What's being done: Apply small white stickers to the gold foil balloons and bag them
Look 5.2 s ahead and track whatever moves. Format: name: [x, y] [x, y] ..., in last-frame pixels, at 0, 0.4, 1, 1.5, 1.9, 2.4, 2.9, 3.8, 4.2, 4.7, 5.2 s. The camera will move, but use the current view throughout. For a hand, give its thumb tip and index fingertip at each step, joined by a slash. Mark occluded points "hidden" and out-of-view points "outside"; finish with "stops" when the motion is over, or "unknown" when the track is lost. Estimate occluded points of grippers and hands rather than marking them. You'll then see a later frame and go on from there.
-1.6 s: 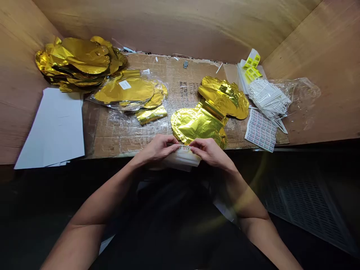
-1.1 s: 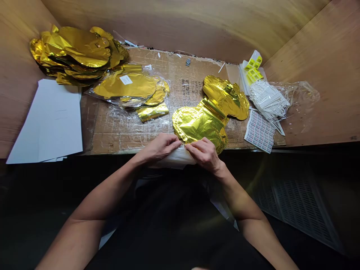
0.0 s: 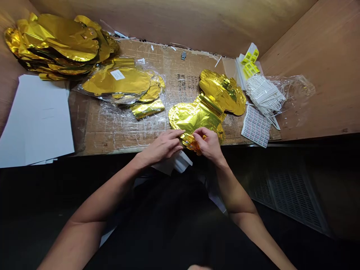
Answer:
white sticker backing sheet: [175, 163] [179, 157] [179, 159] [179, 158] [175, 160] [179, 157] [187, 155] [180, 154] stops
gold foil balloon: [196, 121] [196, 123] [223, 94] [224, 93] [224, 93] [224, 93] hidden hidden hidden hidden hidden
gold foil balloon: hidden hidden [198, 126] [198, 126] [196, 123] [196, 122] [220, 110] [222, 93] stops
left hand: [182, 147]/[177, 150] [182, 148]/[177, 151] [180, 143]/[176, 147] [180, 135]/[172, 144] [181, 142]/[178, 146] [181, 143]/[183, 142] [184, 145]/[186, 145] [181, 137]/[178, 144] [172, 144]/[178, 142] [175, 153]/[178, 152] [174, 153]/[176, 153]
right hand: [194, 134]/[193, 137] [191, 135]/[194, 136] [246, 93]/[245, 95] [185, 143]/[180, 141] [192, 133]/[192, 136] [192, 134]/[195, 137] [231, 102]/[231, 107] [184, 139]/[180, 137] [193, 136]/[194, 139] [191, 135]/[198, 139] [195, 131]/[197, 136]

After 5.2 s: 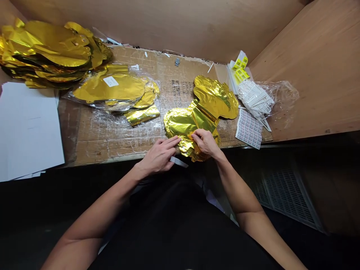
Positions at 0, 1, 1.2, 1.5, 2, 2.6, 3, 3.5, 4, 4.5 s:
white sticker backing sheet: [177, 161] [174, 165] [190, 157] [207, 142] [203, 162] [193, 161] [186, 159] [184, 163] [186, 162] [186, 169]
gold foil balloon: [191, 125] [217, 99] stops
left hand: [170, 159]/[173, 159] [174, 158]/[170, 158] [186, 151]/[175, 148] [193, 157]/[189, 146] [199, 155]/[196, 153] [191, 157]/[190, 155] [185, 157]/[183, 153] [183, 151]/[177, 138] [185, 149]/[180, 151] [184, 145]/[174, 157]
right hand: [191, 136]/[193, 141] outside [234, 197]/[232, 163] [222, 140]/[218, 139] [206, 178]/[204, 160] [198, 168]/[196, 152] [196, 158]/[195, 160] [192, 161]/[197, 167] [188, 155]/[192, 162] [189, 151]/[187, 148]

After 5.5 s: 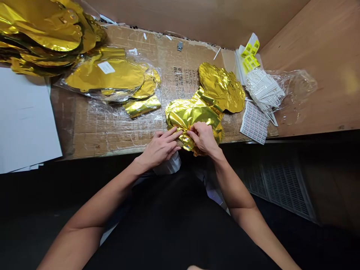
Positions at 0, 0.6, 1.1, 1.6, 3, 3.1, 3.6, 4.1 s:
white sticker backing sheet: [169, 164] [179, 158] [181, 156] [185, 157] [172, 168] [172, 167] [178, 166] [181, 155]
gold foil balloon: [194, 119] [224, 88] [230, 88] [230, 88] [230, 88] [230, 88] [230, 88] hidden
gold foil balloon: hidden [203, 125] [203, 125] [203, 125] [195, 120] [194, 120] [213, 112] [225, 90]
left hand: [179, 147]/[174, 151] [173, 134]/[173, 141] [173, 133]/[165, 143] [176, 137]/[175, 142] [180, 149]/[177, 152] [179, 149]/[176, 152] [185, 152]/[182, 155] [176, 137]/[172, 140]
right hand: [189, 131]/[192, 133] [241, 77]/[241, 87] [188, 143]/[183, 144] [188, 145]/[187, 146] [191, 136]/[196, 138] [190, 137]/[194, 138] [221, 103]/[220, 112] [192, 147]/[188, 146]

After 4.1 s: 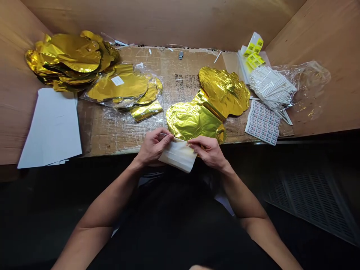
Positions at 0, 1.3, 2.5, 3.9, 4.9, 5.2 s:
white sticker backing sheet: [179, 154] [174, 166] [177, 152] [165, 167] [184, 154] [182, 151]
gold foil balloon: [195, 122] [195, 121] [223, 91] [223, 91] hidden hidden
gold foil balloon: hidden hidden [195, 122] [194, 121] [223, 93] [223, 93]
left hand: [173, 137]/[170, 140] [179, 151]/[176, 153] [169, 130]/[165, 136] [179, 150]/[176, 152] [178, 137]/[174, 139] [177, 136]/[175, 143]
right hand: [190, 147]/[185, 146] [189, 137]/[195, 139] [196, 148]/[190, 147] [189, 137]/[193, 137] [190, 135]/[191, 134] [185, 142]/[184, 137]

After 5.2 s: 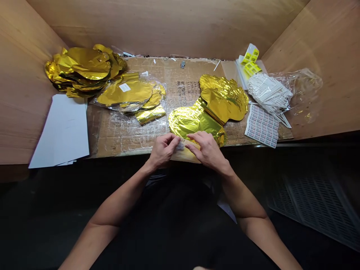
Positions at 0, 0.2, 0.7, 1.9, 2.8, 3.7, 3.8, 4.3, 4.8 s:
white sticker backing sheet: [184, 152] [183, 153] [180, 155] hidden [181, 166] [187, 160] [187, 165] [187, 170] [186, 175]
gold foil balloon: [195, 124] [195, 124] [195, 124] [194, 124] [226, 103] [223, 97] stops
left hand: [180, 138]/[178, 145] [182, 139]/[181, 145] [182, 146]/[181, 146] [178, 158]/[179, 160] [182, 149]/[179, 148] [188, 160]/[180, 164] [186, 163]/[178, 168] [181, 168]/[188, 160] [179, 172]/[191, 162]
right hand: [187, 144]/[186, 139] [187, 141]/[184, 145] [184, 145]/[184, 149] [192, 138]/[195, 144] [230, 93]/[228, 96] [191, 157]/[190, 156] [189, 159]/[188, 161] [197, 149]/[197, 155] [187, 153]/[187, 154]

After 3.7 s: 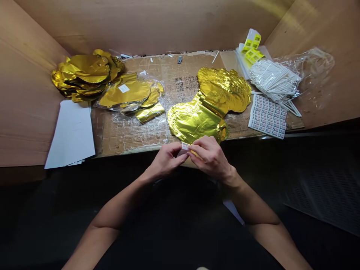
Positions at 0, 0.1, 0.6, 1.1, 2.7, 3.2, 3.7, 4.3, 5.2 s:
white sticker backing sheet: [187, 154] [187, 160] [187, 166] [187, 170] [183, 161] [175, 172] [184, 155] [180, 156] [178, 167]
gold foil balloon: [196, 121] [196, 121] [196, 121] [192, 122] [214, 114] [224, 91] stops
gold foil balloon: hidden hidden hidden hidden [187, 125] [193, 125] [195, 121] [195, 121] [190, 121]
left hand: [187, 155]/[181, 160] [186, 158]/[178, 163] [182, 163]/[189, 155] [180, 167]/[192, 157] [176, 155]/[181, 138] [177, 155]/[187, 138] [177, 150]/[178, 130] [178, 161]/[183, 133] [172, 166]/[186, 153]
right hand: [191, 152]/[190, 151] [189, 154]/[188, 156] [197, 144]/[197, 150] [186, 148]/[187, 150] [209, 109]/[214, 115] [196, 120]/[203, 122] [189, 146]/[189, 142] [187, 149]/[189, 154] [186, 142]/[189, 146]

